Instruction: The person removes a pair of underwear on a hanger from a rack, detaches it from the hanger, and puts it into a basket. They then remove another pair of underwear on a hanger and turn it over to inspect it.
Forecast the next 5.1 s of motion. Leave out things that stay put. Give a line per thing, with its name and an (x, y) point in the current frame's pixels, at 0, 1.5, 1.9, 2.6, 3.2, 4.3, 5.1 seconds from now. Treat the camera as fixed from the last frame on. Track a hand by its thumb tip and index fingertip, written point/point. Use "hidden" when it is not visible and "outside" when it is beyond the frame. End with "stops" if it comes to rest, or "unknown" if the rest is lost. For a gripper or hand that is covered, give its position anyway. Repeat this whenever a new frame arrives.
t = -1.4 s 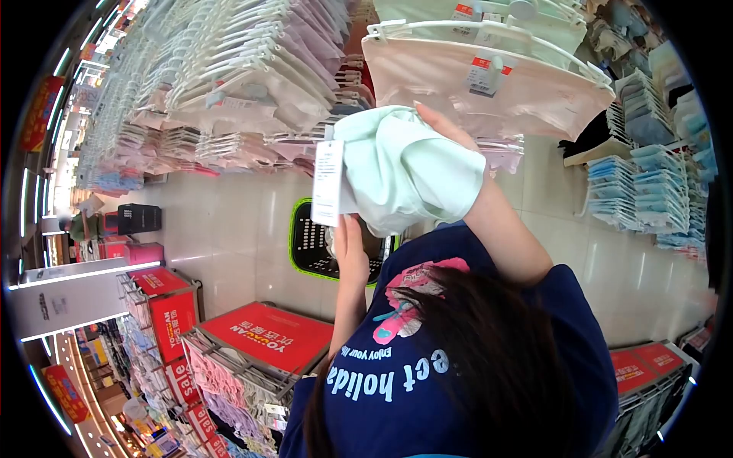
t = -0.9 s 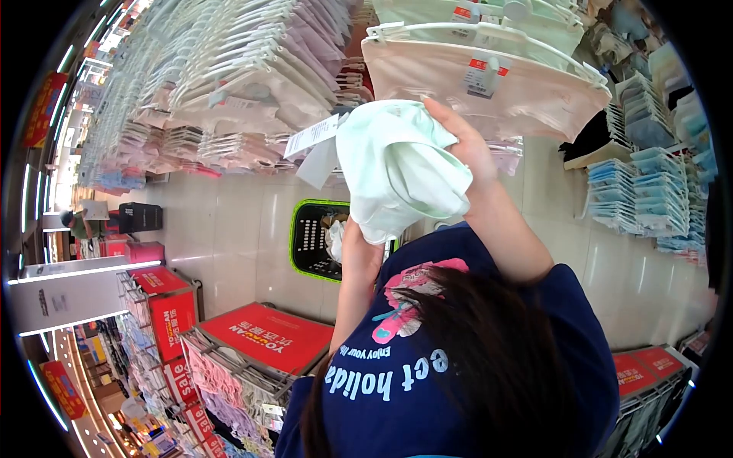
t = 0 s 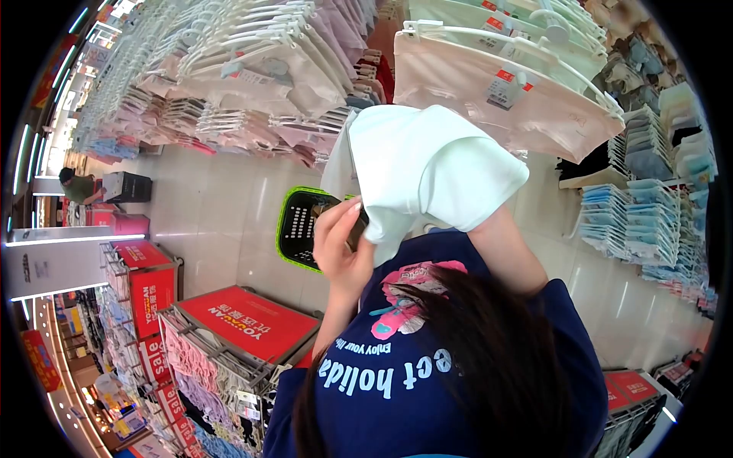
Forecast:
mint green underwear: (426, 169) (367, 218) (375, 216) (364, 223) (365, 225) (390, 247) (313, 225)
left hand: (371, 223)/(356, 205) (354, 210)/(346, 187) (355, 205)/(352, 209) (302, 220)/(323, 219) (286, 224)/(303, 235) (303, 264)/(331, 285) (258, 251)/(267, 206)
right hand: (468, 124)/(435, 118) (374, 210)/(368, 174) (417, 195)/(397, 168) (415, 199)/(393, 195) (423, 200)/(404, 177) (436, 196)/(382, 141) (381, 257)/(382, 255)

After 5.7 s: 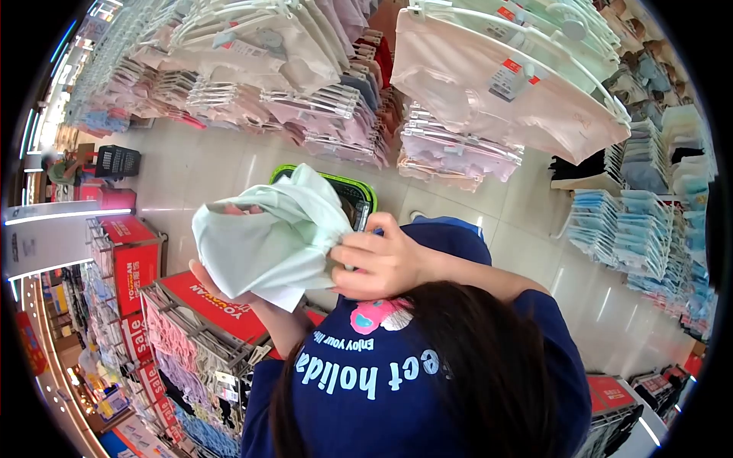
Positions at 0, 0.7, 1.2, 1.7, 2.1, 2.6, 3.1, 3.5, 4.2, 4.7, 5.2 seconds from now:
mint green underwear: (273, 238) (327, 257) (318, 210) (327, 218) (329, 246) (307, 218) (313, 212) stops
left hand: (189, 269)/(207, 207) (296, 317)/(287, 310) (257, 231)/(257, 230) (297, 240)/(299, 242) (322, 244)/(330, 241) (293, 232)/(297, 226) (306, 217)/(306, 218) (321, 233)/(314, 234) (337, 224)/(321, 218) (425, 189)/(402, 180) (405, 245)/(399, 242)
right hand: (344, 274)/(352, 273) (355, 201)/(356, 181) (366, 182)/(374, 181) (336, 219)/(341, 216) (310, 239)/(313, 239) (391, 216)/(389, 212) (468, 256)/(465, 251) (439, 244)/(436, 240) (653, 214)/(631, 197) (622, 27)/(622, 26) (594, 22)/(597, 12)

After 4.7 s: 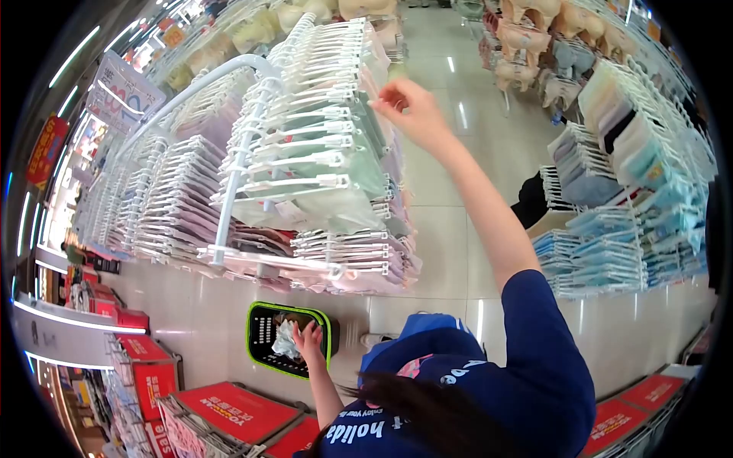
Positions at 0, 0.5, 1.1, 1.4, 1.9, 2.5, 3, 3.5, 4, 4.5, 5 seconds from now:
pale green underwear on white hanger: hidden hidden (328, 114) (307, 121) (298, 133) (428, 143) (433, 261) (355, 334) (337, 351) (320, 305) (443, 197)
left hand: (307, 329)/(296, 323) (319, 367)/(318, 364) (325, 357)/(325, 354) (331, 355)/(329, 352) (325, 359)/(325, 356) (332, 323)/(337, 320) (390, 346)/(400, 324) (374, 364)/(339, 314) (337, 376)/(319, 358) (375, 293)/(406, 284) (438, 327)/(455, 318)
right hand: (376, 104)/(383, 98) (340, 138)/(349, 112) (341, 84)/(343, 77) (325, 113)/(323, 100) (311, 101)/(311, 99) (517, 104)/(511, 100) (640, 245)/(625, 230) (460, 302)/(444, 278) (401, 251)/(370, 243) (415, 232)/(373, 224) (593, 125)/(575, 113)

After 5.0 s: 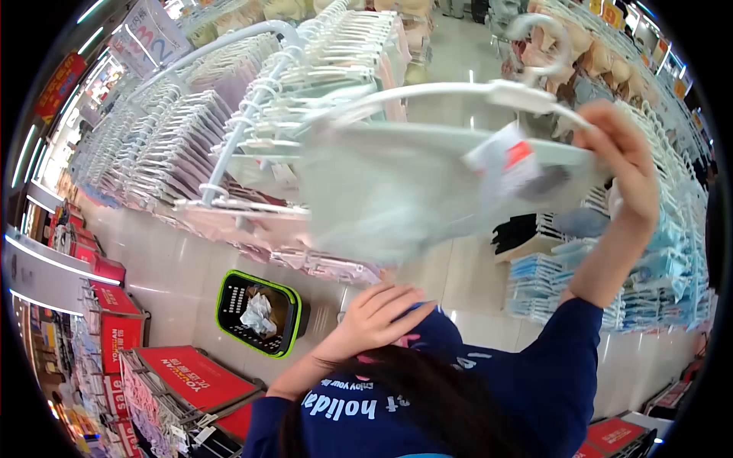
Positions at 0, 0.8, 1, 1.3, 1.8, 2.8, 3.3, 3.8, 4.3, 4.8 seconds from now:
pale green underwear on white hanger: (435, 177) (465, 76) (469, 81) (444, 96) (318, 100) hidden hidden hidden hidden hidden
left hand: (409, 311)/(427, 304) (347, 309)/(344, 289) (341, 306)/(339, 286) (336, 302)/(334, 282) (322, 310)/(318, 292) (325, 325)/(317, 315) (327, 341)/(319, 330) (279, 362)/(272, 351) (255, 368)/(251, 360) (255, 368)/(252, 359)
right hand: (590, 135)/(575, 122) (554, 37)/(543, 27) (562, 41)/(552, 31) (519, 41)/(509, 37) (350, 57)/(350, 57) (460, 190)/(470, 176) (426, 291)/(428, 291) (384, 321)/(384, 323) (354, 323)/(359, 323) (335, 285)/(354, 276)

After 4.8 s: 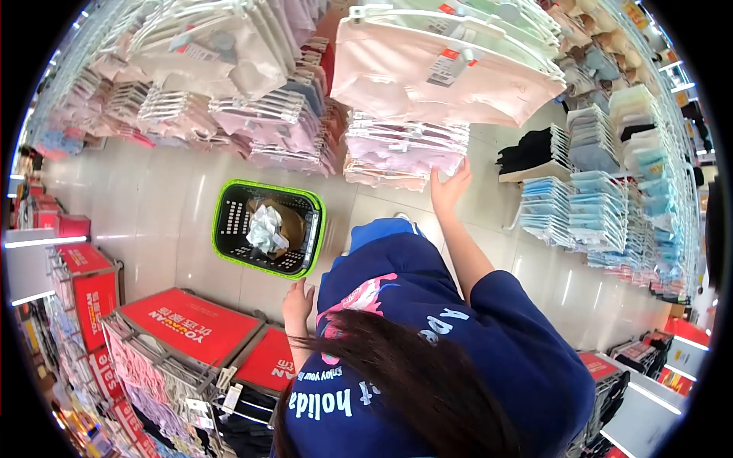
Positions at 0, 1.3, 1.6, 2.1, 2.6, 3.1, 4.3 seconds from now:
lilac underwear on white hanger: (405, 151) (421, 187) (442, 219) (450, 213) (473, 211) (471, 194) (414, 178)
lilac underwear on white hanger: hidden (422, 145) (422, 145) (443, 151) (425, 159) (426, 150) (445, 129)
left hand: (313, 289)/(304, 279) (373, 189)/(367, 175) (394, 152)/(390, 127) (404, 143)/(401, 130) (391, 142)/(386, 133) (397, 140)/(384, 132) (403, 135)/(400, 118)
right hand: (437, 168)/(465, 158) (486, 192)/(485, 187) (500, 218)/(500, 214) (507, 226)/(509, 223) (526, 221)/(527, 218) (530, 205)/(527, 200) (478, 162)/(478, 156)

